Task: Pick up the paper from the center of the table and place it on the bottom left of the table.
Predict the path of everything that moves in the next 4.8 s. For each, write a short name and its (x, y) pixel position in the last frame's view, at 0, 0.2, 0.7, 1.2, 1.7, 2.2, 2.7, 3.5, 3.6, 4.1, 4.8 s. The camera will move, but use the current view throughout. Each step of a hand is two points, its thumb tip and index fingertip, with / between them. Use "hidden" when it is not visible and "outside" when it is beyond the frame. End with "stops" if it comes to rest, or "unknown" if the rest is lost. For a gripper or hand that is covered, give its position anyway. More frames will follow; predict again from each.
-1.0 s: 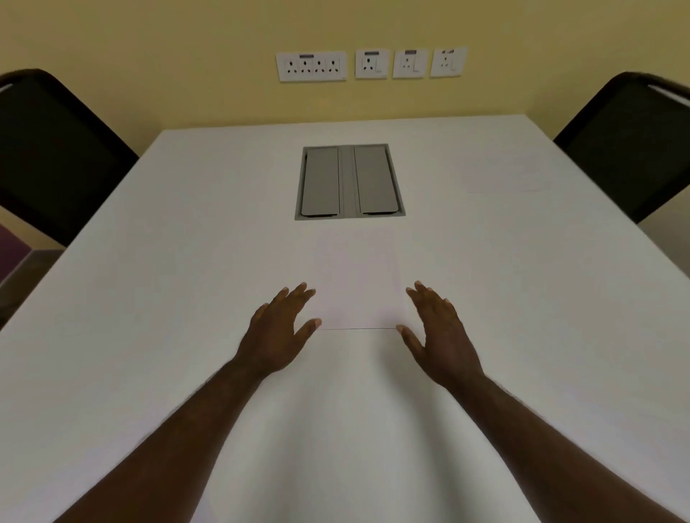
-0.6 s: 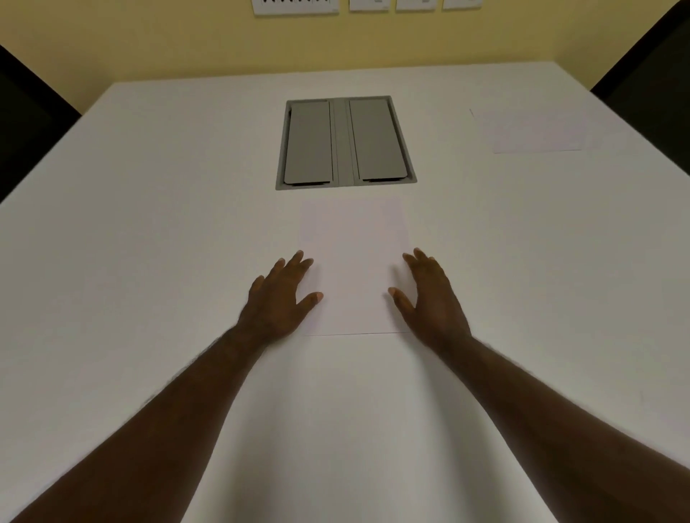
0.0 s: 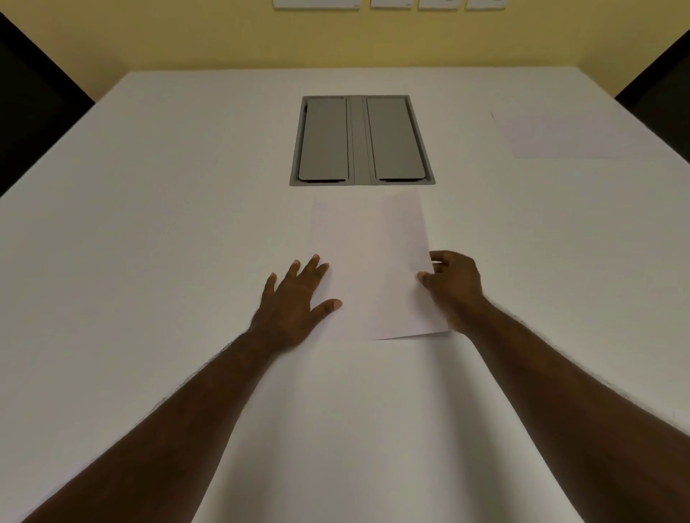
white sheet of paper: (373, 265) (367, 263) (299, 238) hidden hidden hidden hidden hidden hidden hidden outside
left hand: (335, 295)/(323, 259) (322, 270)/(294, 236) (154, 261)/(130, 144) unknown
right hand: (419, 274)/(420, 258) (428, 282)/(429, 257) (489, 298)/(498, 229) unknown

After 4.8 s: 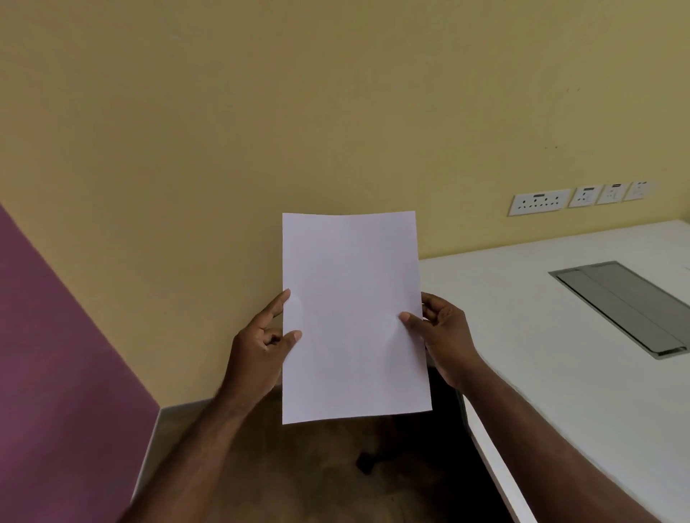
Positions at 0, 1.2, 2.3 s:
white sheet of paper: (354, 315) (502, 251) (505, 339)
left hand: (299, 334)/(290, 291) (468, 237)/(486, 219) (481, 320)/(497, 312)
right hand: (403, 316)/(404, 297) (527, 275)/(538, 268) (518, 359)/(537, 362)

